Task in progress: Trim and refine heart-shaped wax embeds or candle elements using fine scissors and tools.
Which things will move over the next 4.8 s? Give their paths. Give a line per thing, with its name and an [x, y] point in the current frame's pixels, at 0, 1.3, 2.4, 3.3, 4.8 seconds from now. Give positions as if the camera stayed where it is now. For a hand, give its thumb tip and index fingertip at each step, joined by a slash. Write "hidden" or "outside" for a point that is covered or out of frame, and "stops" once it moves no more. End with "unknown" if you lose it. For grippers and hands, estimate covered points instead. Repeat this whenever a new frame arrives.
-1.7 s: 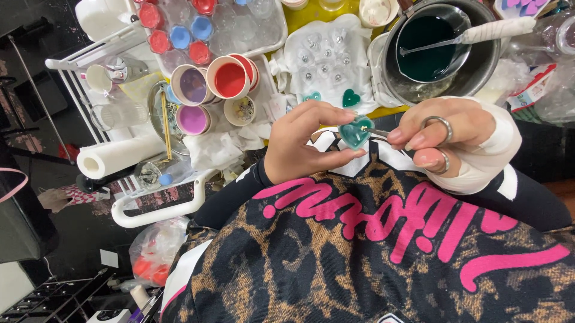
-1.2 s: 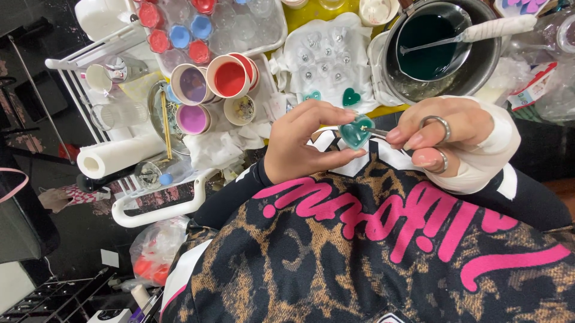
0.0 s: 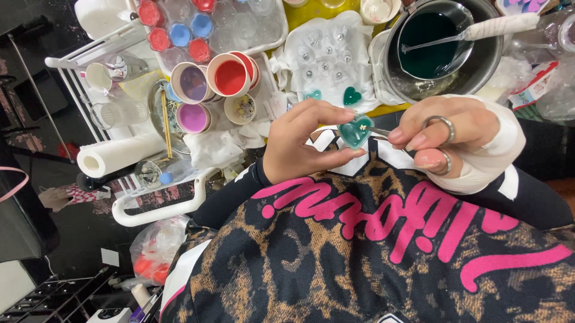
teal heart-shaped wax mold: [355, 132] [323, 96] [321, 100] stops
small steel scissors: [409, 140] [451, 120] [422, 111] [400, 111] [390, 173]
paper cup of small charms: [240, 109] [240, 109] [220, 105] [218, 118] hidden
left hand: [359, 150]/[347, 116] [327, 109]/[321, 91] [267, 113]/[241, 104] [255, 118]/[212, 107] [353, 178]/[312, 140]
right hand: [414, 162]/[416, 148] [497, 126]/[483, 115] [481, 113]/[455, 102] [450, 110]/[432, 98] [417, 231]/[411, 179]

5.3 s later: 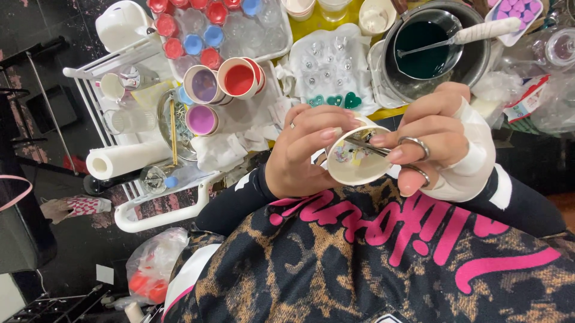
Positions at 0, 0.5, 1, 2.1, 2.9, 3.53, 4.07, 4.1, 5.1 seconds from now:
small steel scissors: [385, 153] [383, 153] [408, 143] [397, 81] [392, 101] [405, 97] [392, 143] [393, 143] [410, 160]
paper cup of small charms: [358, 155] [358, 155] [357, 146] [250, 115] stops
tiny silver charm: hidden hidden hidden [353, 114] [364, 144] [353, 118] [346, 105] [347, 105] [357, 131]
left hand: [366, 170]/[333, 134] [367, 175]/[334, 132] [364, 169]/[332, 122] [268, 119]/[226, 111] [355, 144]/[363, 146] [337, 120]/[350, 121] [332, 110]/[352, 103] [333, 111]/[352, 104] [357, 138]/[367, 132]
right hand: [396, 193]/[397, 153] [395, 190]/[395, 154] [427, 184]/[415, 158] [448, 51]/[421, 74] [419, 61]/[399, 80] [459, 84]/[437, 79] [399, 176]/[424, 144] [401, 179]/[427, 146] [436, 207]/[453, 165]

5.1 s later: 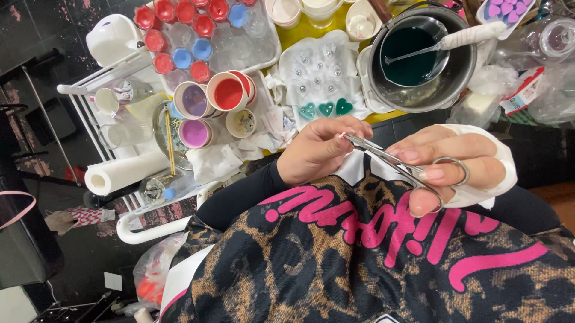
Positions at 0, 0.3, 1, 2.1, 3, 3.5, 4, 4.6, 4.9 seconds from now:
teal heart-shaped wax mold: [326, 109] [326, 109] [326, 109] [319, 111] [345, 140] stops
small steel scissors: [395, 163] [393, 164] [394, 164] [428, 116] [379, 158] [362, 163] [355, 160] stops
tiny silver charm: [344, 135] [343, 136] [345, 136] [369, 116] [341, 146] [339, 148] stops
left hand: [346, 142]/[355, 136] [347, 143]/[353, 137] [343, 144]/[356, 134] [320, 123]/[315, 105] [346, 160]/[345, 125] stops
right hand: [423, 208]/[436, 167] [423, 208]/[431, 170] [418, 208]/[426, 173] [465, 118]/[459, 110] [385, 179]/[396, 153] [361, 189]/[372, 162] [352, 186]/[365, 164] stops

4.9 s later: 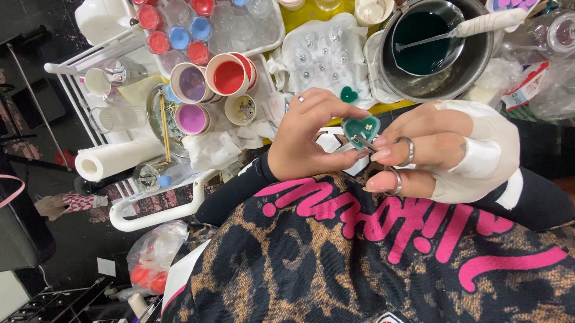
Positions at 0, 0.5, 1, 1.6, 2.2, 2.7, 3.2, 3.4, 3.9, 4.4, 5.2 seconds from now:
small steel scissors: [375, 153] [377, 153] [377, 153] [414, 151] [394, 153] [392, 152] [392, 152] [391, 152] [393, 154] [390, 154] [485, 104]
right hand: [371, 183]/[387, 153] [374, 186]/[389, 151] [377, 189]/[393, 151] [451, 175]/[454, 149] [410, 172]/[418, 152] [402, 168]/[410, 149] [406, 171]/[416, 153] [403, 170]/[412, 149] [407, 173]/[418, 156] [400, 173]/[411, 154] [518, 146]/[523, 117]

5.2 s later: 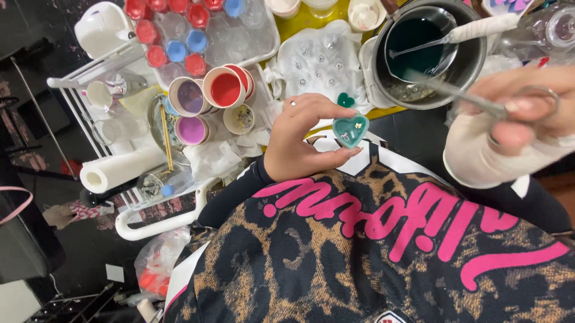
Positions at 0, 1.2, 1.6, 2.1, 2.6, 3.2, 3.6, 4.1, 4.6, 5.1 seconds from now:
teal heart-shaped wax mold: [350, 131] [358, 146] [350, 133] [332, 115] [326, 110] [329, 111] [326, 109] [328, 104] [347, 82] [365, 78]
small steel scissors: [476, 100] [344, 119] [330, 101] [311, 89] [304, 86] [306, 85] [303, 85] [306, 81] [325, 61] [343, 55]
long metal spoon with white wrapped handle: [452, 37] [452, 37] [452, 37] [424, 39] [435, 37] [434, 35] [422, 41] [428, 40] [477, 34] [499, 40]
tiny silver charm: [345, 137] [350, 151] [345, 139] [328, 121] [323, 117] [326, 117] [324, 116] [326, 111] [347, 89] [365, 85]
left hand: [354, 149]/[349, 113] [356, 173]/[367, 132] [353, 153]/[353, 115] [342, 132]/[333, 97] [335, 127]/[326, 92] [337, 127]/[326, 91] [334, 126]/[322, 91] [337, 122]/[326, 86] [355, 99]/[343, 66] [372, 99]/[360, 65]
right hand: [510, 141]/[515, 112] [374, 163]/[377, 154] [419, 107]/[417, 112] [450, 35]/[459, 13] [445, 32]/[455, 21] [444, 38]/[458, 37] [438, 25]/[441, 26] [460, 19]/[463, 22] [526, 6]/[527, 16] [550, 5]/[551, 19]

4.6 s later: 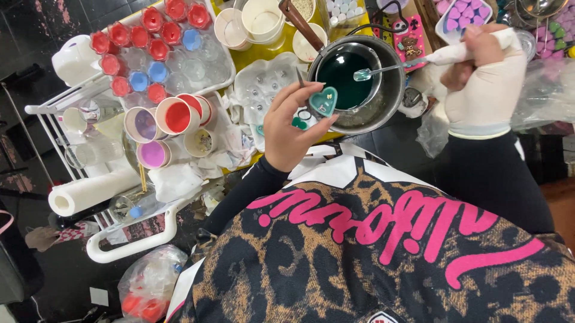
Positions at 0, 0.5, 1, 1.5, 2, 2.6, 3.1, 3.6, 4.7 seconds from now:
teal heart-shaped wax mold: [323, 101] [339, 97] [338, 97] [338, 96] [338, 96] [338, 97] [338, 98] [338, 98] [334, 105]
small steel scissors: [302, 83] [318, 77] [315, 79] [315, 78] [315, 78] [315, 78] [315, 79] [315, 79] [311, 84]
long metal spoon with white wrapped handle: [429, 60] [440, 68] [432, 70] [430, 72] [430, 72] [430, 72] [432, 75] [433, 73] [452, 61]
tiny silver charm: [323, 108] [340, 103] [339, 103] [340, 103] [340, 103] [340, 104] [340, 105] [340, 104] [334, 111]
left hand: [331, 117]/[318, 87] [347, 116]/[334, 87] [348, 117]/[333, 87] [348, 116]/[333, 88] [347, 117]/[331, 87] [346, 118]/[332, 88] [348, 118]/[332, 88] [347, 118]/[332, 88] [344, 124]/[330, 95]
right hand: [475, 32]/[477, 40] [490, 33]/[493, 44] [480, 35]/[483, 49] [474, 40]/[479, 48] [472, 42]/[477, 49] [473, 44]/[482, 54] [474, 46]/[483, 52] [481, 42]/[488, 51] [495, 33]/[501, 39]

